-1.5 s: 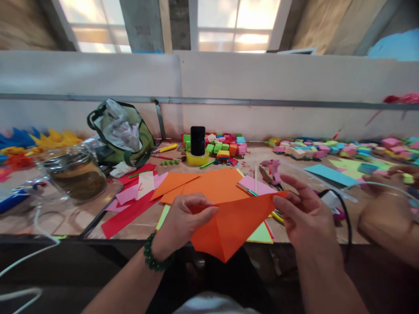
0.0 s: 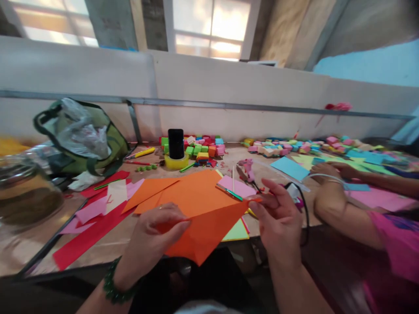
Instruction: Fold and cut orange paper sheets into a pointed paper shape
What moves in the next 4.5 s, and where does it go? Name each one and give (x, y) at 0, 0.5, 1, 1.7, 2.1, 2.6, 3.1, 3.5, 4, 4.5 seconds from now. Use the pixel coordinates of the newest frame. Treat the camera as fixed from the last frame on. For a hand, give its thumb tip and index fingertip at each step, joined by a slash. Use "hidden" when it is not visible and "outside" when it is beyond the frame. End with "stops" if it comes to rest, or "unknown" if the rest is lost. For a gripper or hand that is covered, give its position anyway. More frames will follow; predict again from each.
orange paper sheet: (203, 229) (204, 239) (202, 246) (201, 234) (202, 232) (205, 247) (207, 245) (199, 261) (200, 254) (183, 210)
left hand: (190, 220)/(189, 228) (191, 221)/(187, 230) (195, 218)/(192, 222) (192, 224)/(190, 232) (185, 225)/(188, 230) (162, 273)/(187, 268) (170, 265)/(185, 264) (190, 234)/(179, 248) (195, 224)/(189, 230) (185, 190)/(180, 194)
right hand: (253, 200)/(265, 181) (257, 200)/(262, 181) (227, 210)/(235, 187) (239, 204)/(249, 182) (249, 206)/(258, 183) (269, 226)/(277, 189) (265, 228)/(274, 188) (257, 206)/(260, 185) (252, 203)/(257, 185) (225, 188)/(227, 173)

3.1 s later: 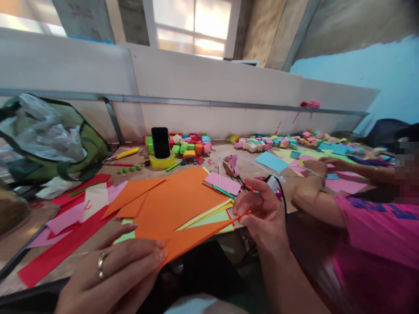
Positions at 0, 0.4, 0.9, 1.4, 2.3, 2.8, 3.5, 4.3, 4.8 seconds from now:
orange paper sheet: (187, 239) (181, 256) (184, 250) (167, 209) (173, 195) (175, 199) (170, 202) (166, 201) (167, 205)
left hand: (151, 265)/(165, 261) (171, 232)/(161, 247) (177, 221)/(172, 228) (168, 189)/(163, 193) (172, 188)/(182, 182) (200, 204)/(192, 206) (156, 235)/(154, 229) (163, 237)/(154, 228) (154, 238)/(156, 227)
right hand: (241, 217)/(249, 179) (236, 197)/(238, 178) (232, 196)/(237, 178) (208, 183)/(210, 169) (200, 191)/(198, 182) (201, 191)/(199, 179) (200, 190)/(199, 178) (188, 189)/(190, 183) (187, 209)/(190, 198)

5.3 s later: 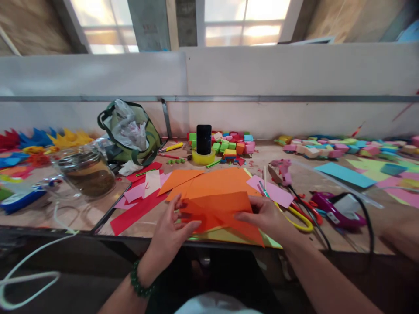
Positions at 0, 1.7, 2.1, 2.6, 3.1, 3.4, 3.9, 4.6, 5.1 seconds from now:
orange paper sheet: (217, 208) (214, 195) (215, 199) (228, 194) (223, 197) (226, 178) (217, 208) (213, 202) (212, 199)
left hand: (197, 218)/(182, 195) (202, 201)/(191, 180) (224, 237)/(218, 211) (199, 221)/(201, 230) (218, 215)/(215, 215) (215, 200)/(214, 191) (191, 222)/(212, 212) (196, 206)/(192, 209) (198, 205)/(192, 206)
right hand: (234, 215)/(233, 212) (238, 207)/(237, 187) (243, 214)/(235, 204) (250, 213)/(252, 197) (263, 240)/(257, 204) (254, 197)/(262, 162) (243, 217)/(225, 208) (230, 205)/(231, 194) (228, 203)/(232, 189)

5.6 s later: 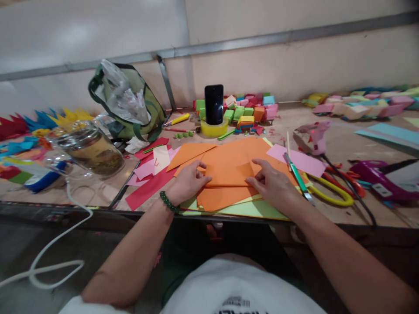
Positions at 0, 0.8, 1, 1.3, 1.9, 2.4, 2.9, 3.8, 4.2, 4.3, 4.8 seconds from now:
left hand: (211, 177)/(207, 170) (212, 181)/(211, 164) (212, 182)/(211, 165) (211, 182)/(213, 166) (212, 183)/(215, 170) (212, 182)/(216, 171) (213, 182)/(215, 171) (214, 183)/(221, 174) (212, 181)/(221, 180) (212, 181)/(219, 180) (210, 184)/(217, 182)
right hand: (250, 178)/(252, 162) (249, 179)/(251, 162) (249, 179)/(251, 162) (249, 179)/(250, 163) (250, 178)/(251, 163) (248, 178)/(251, 165) (253, 178)/(253, 166) (253, 178)/(252, 170) stops

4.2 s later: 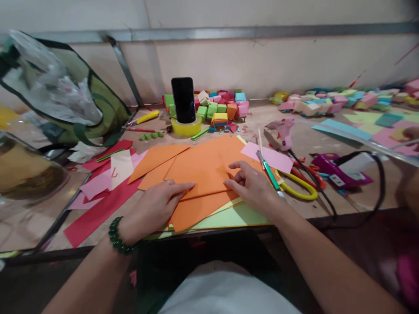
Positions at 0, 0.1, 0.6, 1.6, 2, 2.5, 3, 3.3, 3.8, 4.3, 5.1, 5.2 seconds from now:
orange paper sheet: (204, 181) (204, 180) (205, 183) (198, 184) (196, 184) (202, 184) (198, 183) (202, 183) (202, 181) (217, 194) stops
green utility knife: (270, 174) (270, 174) (270, 174) (270, 174) (270, 174) (270, 174) (270, 174) (270, 174) (269, 175) (278, 201) (269, 216) (268, 216)
left hand: (184, 190)/(194, 186) (183, 190)/(193, 186) (181, 193)/(190, 189) (180, 206)/(190, 202) (174, 213)/(189, 208) (163, 222)/(182, 207) (201, 229)/(195, 202) (189, 224)/(185, 208) (215, 199)/(201, 167) (227, 203)/(217, 189) (225, 198)/(236, 183) (225, 198)/(235, 183)
right hand: (228, 181)/(229, 169) (228, 180)/(229, 169) (228, 184)/(228, 171) (229, 186)/(220, 175) (214, 206)/(206, 207) (249, 200)/(229, 200) (235, 200)/(219, 198) (264, 201)/(248, 199) (285, 186)/(284, 192) (301, 215)/(293, 211) (286, 223)/(278, 220) (287, 224)/(278, 220)

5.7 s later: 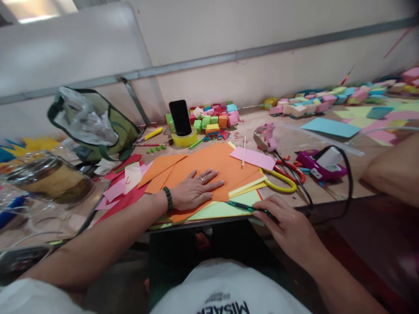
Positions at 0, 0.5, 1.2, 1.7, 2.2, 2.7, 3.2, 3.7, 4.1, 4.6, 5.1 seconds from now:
green utility knife: (247, 208) (242, 207) (243, 207) (234, 206) (233, 206) (228, 206) (236, 203) (234, 207) (231, 208) (224, 208) (217, 210)
right hand: (259, 210)/(254, 210) (258, 211)/(254, 211) (256, 210)/(253, 208) (247, 209)/(243, 207) (247, 208)/(244, 207) (239, 207)/(236, 206) (247, 205)/(245, 203) (245, 207)/(242, 206) (245, 211)/(242, 209) (236, 209)/(233, 208) (230, 211)/(226, 210)

